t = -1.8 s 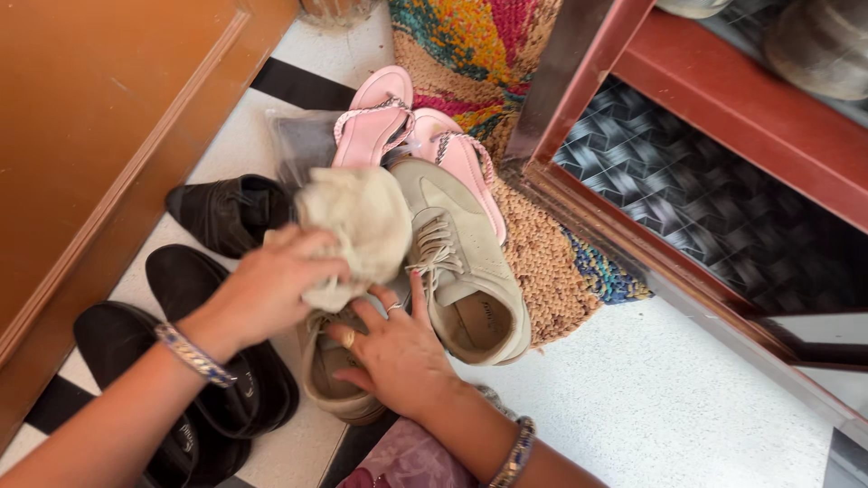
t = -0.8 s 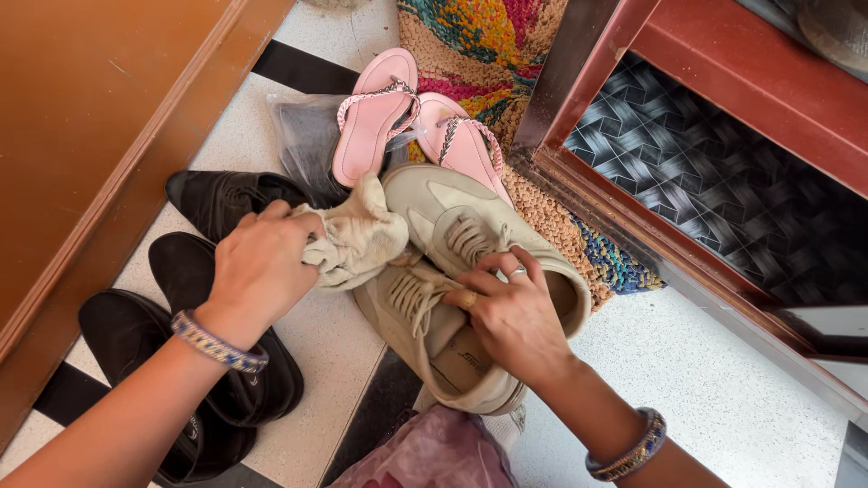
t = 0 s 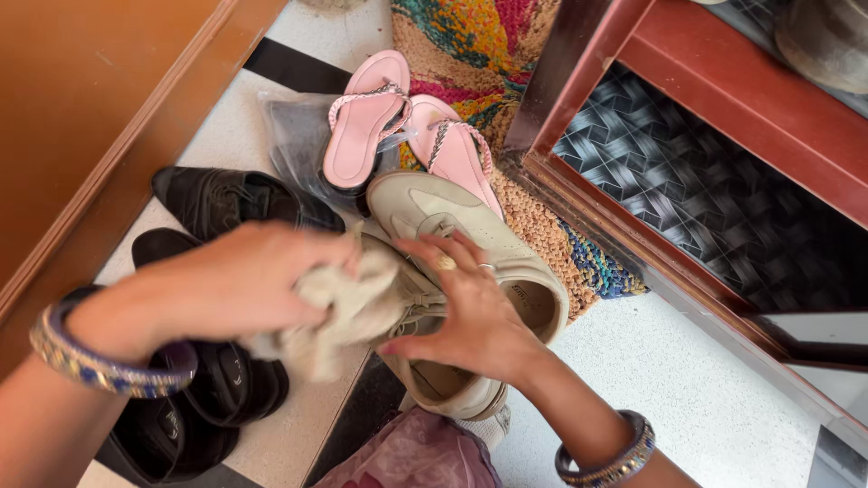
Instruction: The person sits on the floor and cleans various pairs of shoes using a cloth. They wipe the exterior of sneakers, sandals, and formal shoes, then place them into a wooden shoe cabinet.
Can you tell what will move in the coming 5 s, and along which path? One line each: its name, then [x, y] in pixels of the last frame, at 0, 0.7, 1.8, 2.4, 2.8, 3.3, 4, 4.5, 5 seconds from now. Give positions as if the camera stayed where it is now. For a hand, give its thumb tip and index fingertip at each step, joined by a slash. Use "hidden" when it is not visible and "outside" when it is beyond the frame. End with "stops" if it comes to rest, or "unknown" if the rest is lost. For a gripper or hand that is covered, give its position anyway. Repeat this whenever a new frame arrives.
beige cleaning cloth: [339, 305] [351, 126] [278, 400] hidden hidden hidden hidden hidden hidden
beige lace-up sneaker: [427, 332] [427, 332] [394, 335] [604, 358] outside outside outside outside outside
beige lace-up sneaker: [468, 244] [468, 244] [438, 264] [649, 256] outside outside outside outside outside
left hand: [312, 314]/[344, 284] [362, 191]/[340, 98] [270, 371]/[296, 323] [489, 390]/[490, 276] [795, 449]/outside outside outside outside outside
right hand: [400, 352]/[404, 249] [423, 324]/[426, 256] [447, 342]/[448, 270] [642, 405]/[653, 315] outside outside outside outside outside

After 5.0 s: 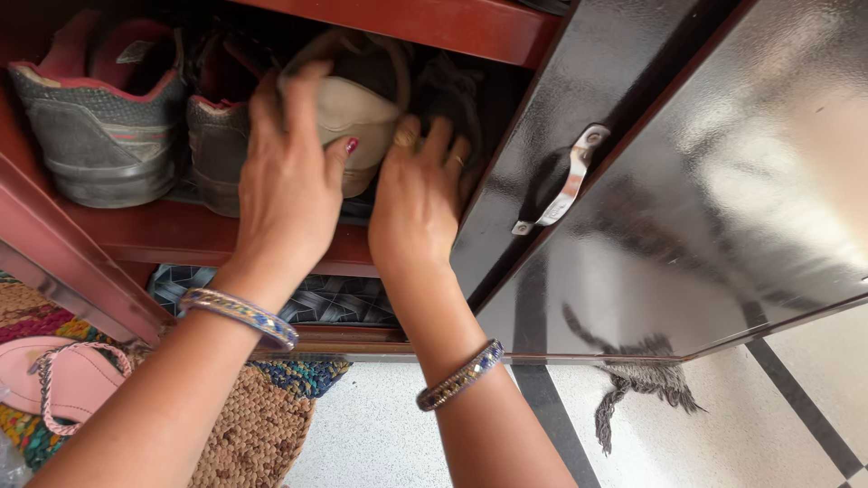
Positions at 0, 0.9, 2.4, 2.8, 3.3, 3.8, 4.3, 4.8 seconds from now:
beige lace-up sneaker: [346, 108] [387, 116] [324, 163] stops
beige lace-up sneaker: [445, 115] [503, 102] [464, 151] stops
pink flip-flop with braided strap: [65, 384] [65, 384] [65, 384] [65, 384] [92, 366] [58, 361] [63, 419] [79, 420]
left hand: [348, 139]/[316, 62] [359, 183]/[366, 139] [237, 384]/[232, 351] outside/[3, 472] [15, 456]/outside outside outside outside
right hand: [401, 178]/[416, 112] [431, 173]/[488, 70] [232, 339]/[179, 313] [132, 461]/[61, 432] [153, 432]/[114, 388] [125, 417]/[112, 364] [120, 478]/[104, 419] [151, 484]/[140, 419]

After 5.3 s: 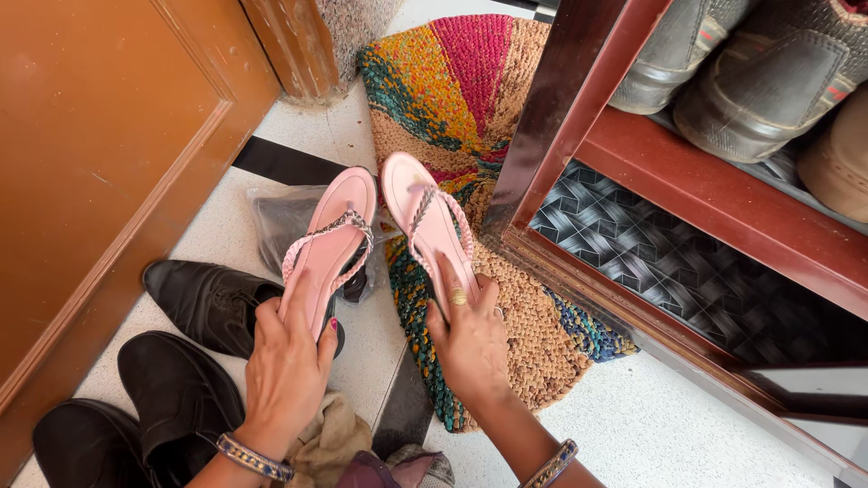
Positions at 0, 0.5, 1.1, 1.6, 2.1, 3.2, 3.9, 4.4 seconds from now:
pink flip-flop with braided strap: [330, 244] [330, 263] [580, 415] [622, 447] [577, 421] [599, 421] [586, 416] [579, 413]
pink flip-flop with braided strap: [429, 228] [439, 251] [657, 437] [678, 454] [683, 468] [686, 453] [664, 464] [672, 464]
left hand: [333, 328]/[300, 270] [327, 331]/[319, 274] [511, 470]/[533, 406] [535, 487]/[549, 422] [496, 473]/[511, 409] [514, 455]/[531, 397] [506, 445]/[532, 385] [508, 446]/[515, 383]
right hand: [434, 307]/[446, 255] [441, 320]/[457, 284] outside/[682, 468] outside outside outside outside outside

